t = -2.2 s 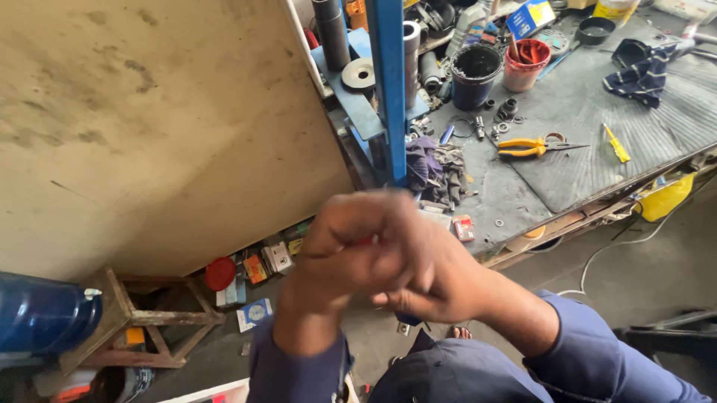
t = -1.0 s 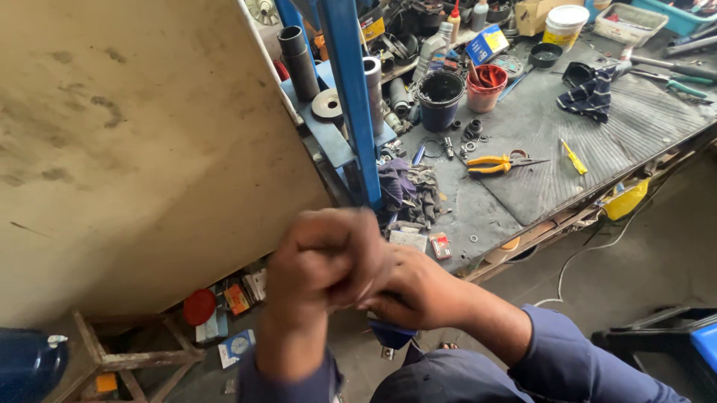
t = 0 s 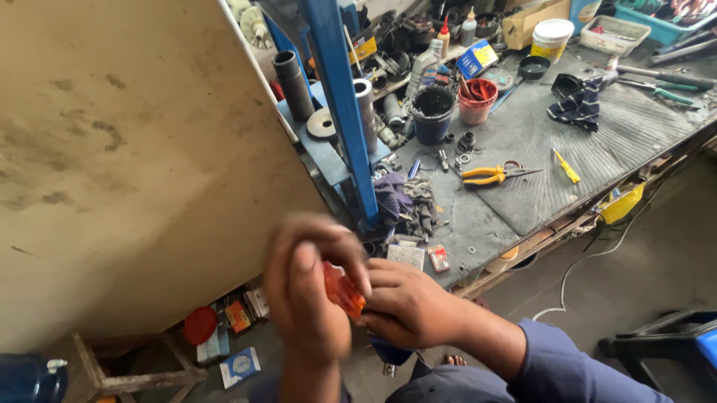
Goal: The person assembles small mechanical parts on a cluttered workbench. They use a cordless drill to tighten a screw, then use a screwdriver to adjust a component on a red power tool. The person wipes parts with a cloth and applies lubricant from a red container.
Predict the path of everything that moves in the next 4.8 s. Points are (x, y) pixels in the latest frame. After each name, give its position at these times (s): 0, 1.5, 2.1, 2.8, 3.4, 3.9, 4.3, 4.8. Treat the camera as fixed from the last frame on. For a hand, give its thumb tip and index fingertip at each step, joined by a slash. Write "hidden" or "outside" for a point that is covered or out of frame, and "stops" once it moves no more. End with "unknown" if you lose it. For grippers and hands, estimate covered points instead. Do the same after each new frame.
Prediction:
orange-handled screwdriver: (343, 291) (317, 312) (329, 314) (336, 315) (343, 307) (349, 301) (353, 297) hidden
left hand: (307, 250)/(329, 243) (346, 300)/(336, 311) (356, 298)/(344, 300) (338, 279)/(341, 269) (320, 294)/(343, 307) (299, 298)/(331, 316) (320, 277)/(338, 280) (300, 299)/(333, 329)

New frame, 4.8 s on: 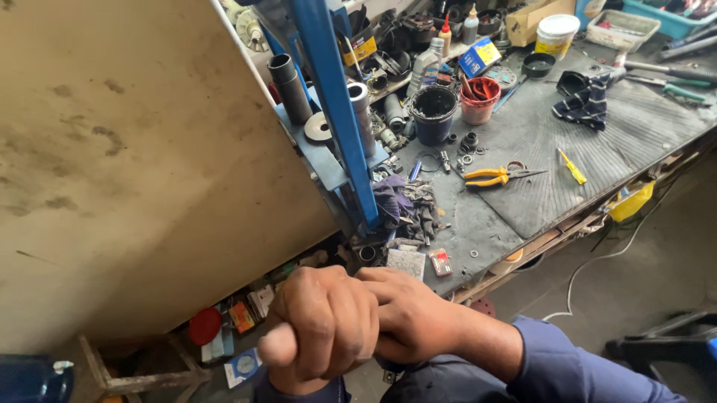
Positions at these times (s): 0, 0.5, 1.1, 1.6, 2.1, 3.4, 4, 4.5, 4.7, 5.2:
orange-handled screwdriver: hidden hidden (310, 319) hidden hidden hidden (305, 298) hidden hidden hidden
left hand: (281, 325)/(319, 352) (304, 313)/(333, 332) (329, 302)/(331, 294) (328, 325)/(334, 336) unknown
right hand: (363, 340)/(361, 334) (353, 346)/(352, 327) (351, 337)/(352, 326) (368, 334)/(366, 319) (372, 337)/(370, 321) (359, 344)/(359, 325) (308, 353)/(304, 313) (279, 326)/(343, 316) (280, 316)/(327, 332) (273, 301)/(293, 313)

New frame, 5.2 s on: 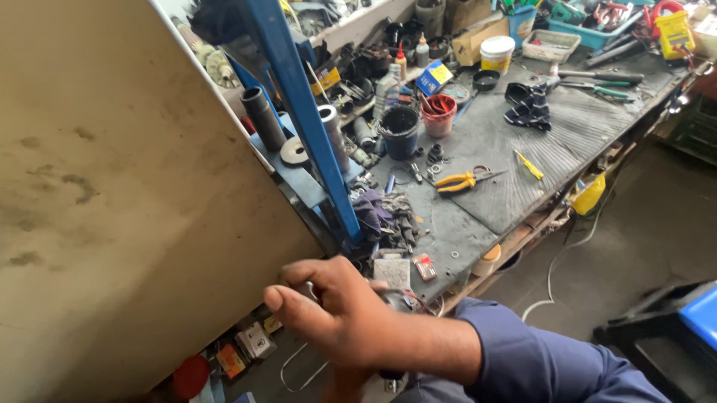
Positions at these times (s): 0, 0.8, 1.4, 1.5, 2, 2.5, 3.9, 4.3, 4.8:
orange-handled screwdriver: hidden (506, 325) (506, 242) (480, 239) (452, 219) stops
grey power tool housing: (521, 93) (521, 93) (521, 93) (521, 93) (521, 93) (521, 93) (585, 134) (555, 144) (558, 135)
navy striped cloth: (530, 111) (530, 111) (530, 111) (530, 111) (530, 111) (530, 111) (549, 134) (535, 132) (526, 126)
left hand: (369, 320)/(373, 304) (528, 357)/(522, 348) (525, 243)/(521, 240) (500, 237)/(499, 232) (519, 198)/(513, 186) (556, 168)/(551, 158) (565, 123)/(555, 123) (575, 123)/(542, 117) (559, 120)/(531, 113)
right hand: (271, 301)/(291, 314) (624, 254)/(587, 239) (679, 273)/(665, 274) (662, 259)/(650, 260) (608, 193)/(602, 198) (576, 115)/(571, 117) (609, 114)/(579, 90) (588, 126)/(546, 103) (568, 125)/(534, 106)

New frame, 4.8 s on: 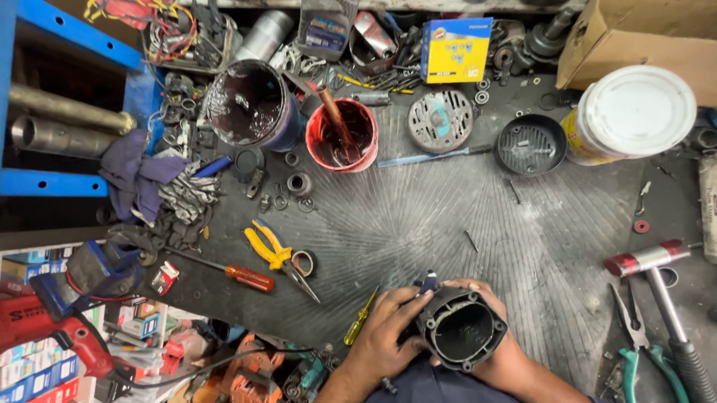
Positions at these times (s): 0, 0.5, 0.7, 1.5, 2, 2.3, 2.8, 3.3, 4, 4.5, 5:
grey power tool housing: (462, 328) (478, 345) (479, 347) (602, 203) stops
navy striped cloth: (426, 285) (426, 298) (426, 300) (409, 327) (424, 348) (404, 324) (413, 352) (389, 341) (361, 346) (377, 371) (405, 344)
small steel cylindrical pin: (264, 203) (264, 203) (264, 203) (264, 203) (264, 203) (264, 203) (264, 203) (264, 203) (315, 331) (351, 366) (376, 351)
left hand: (432, 346)/(427, 294) (440, 375)/(436, 317) (439, 377)/(435, 319) (376, 349)/(380, 334) (362, 356)/(414, 346) outside/(388, 350) (303, 307)/(304, 281) (245, 251)/(239, 232) (289, 360)/(294, 343) (344, 402)/(346, 382) (367, 388)/(370, 362)
right hand: (428, 363)/(447, 292) (440, 389)/(457, 319) (441, 390)/(456, 323) (563, 311)/(571, 275) (401, 375)/(406, 353) (396, 305)/(393, 324) (423, 356)/(411, 318) (387, 349)/(395, 336) (355, 367)/(355, 344) (372, 393)/(363, 356) (393, 355)/(390, 319)

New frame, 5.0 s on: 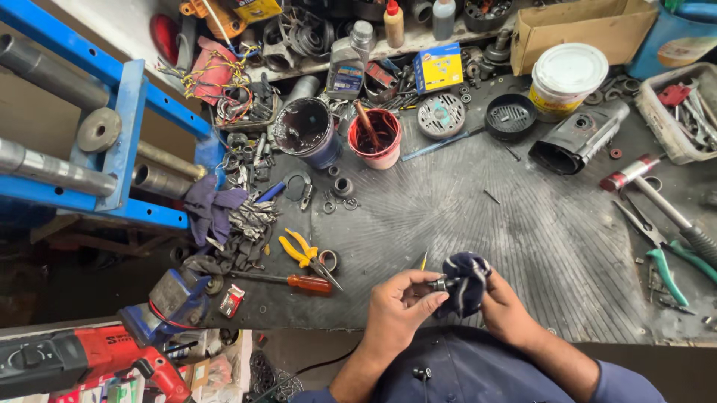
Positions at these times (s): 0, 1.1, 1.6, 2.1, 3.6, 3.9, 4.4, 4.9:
navy striped cloth: (464, 283) (459, 272) (442, 275) (466, 260) (451, 275) (460, 271) (441, 268) (433, 259)
yellow tester screwdriver: (423, 265) (423, 265) (412, 263) (408, 269) stops
left hand: (444, 293)/(440, 276) (420, 265)/(413, 246) (414, 260)/(408, 243) (406, 247)/(397, 236) (401, 250)/(402, 236) (407, 258)/(403, 239) (428, 269)/(430, 264) (426, 284)/(431, 269)
right hand: (457, 276)/(446, 253) (448, 261)/(438, 260) (439, 274)/(432, 264) (466, 246)/(469, 233) (448, 263)/(440, 256) (456, 258)/(449, 248) (484, 250)/(462, 249) (551, 239)/(477, 218)

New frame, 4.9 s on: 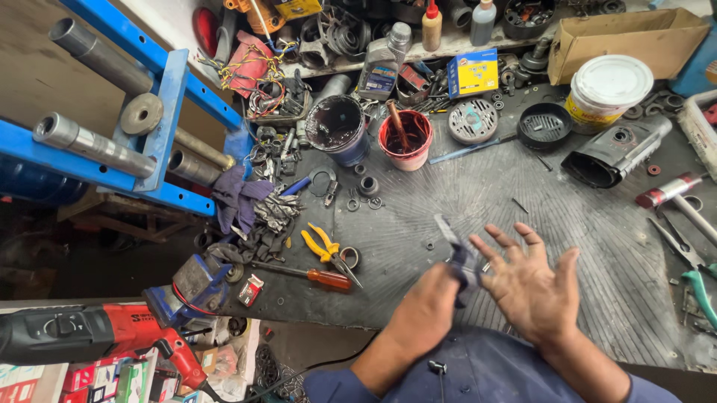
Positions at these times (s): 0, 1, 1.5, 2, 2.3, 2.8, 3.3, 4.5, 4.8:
navy striped cloth: (460, 263) (445, 320) (439, 316) (434, 287) (438, 275) (403, 303) (375, 285) (442, 300) (519, 256)
left hand: (452, 288)/(458, 273) (453, 314)/(440, 326) (444, 312)/(443, 320) (438, 302)/(446, 281) (446, 293)/(439, 287) (399, 277)/(415, 283) (378, 302)/(388, 288) (443, 295)/(448, 274) (460, 263)/(457, 237)

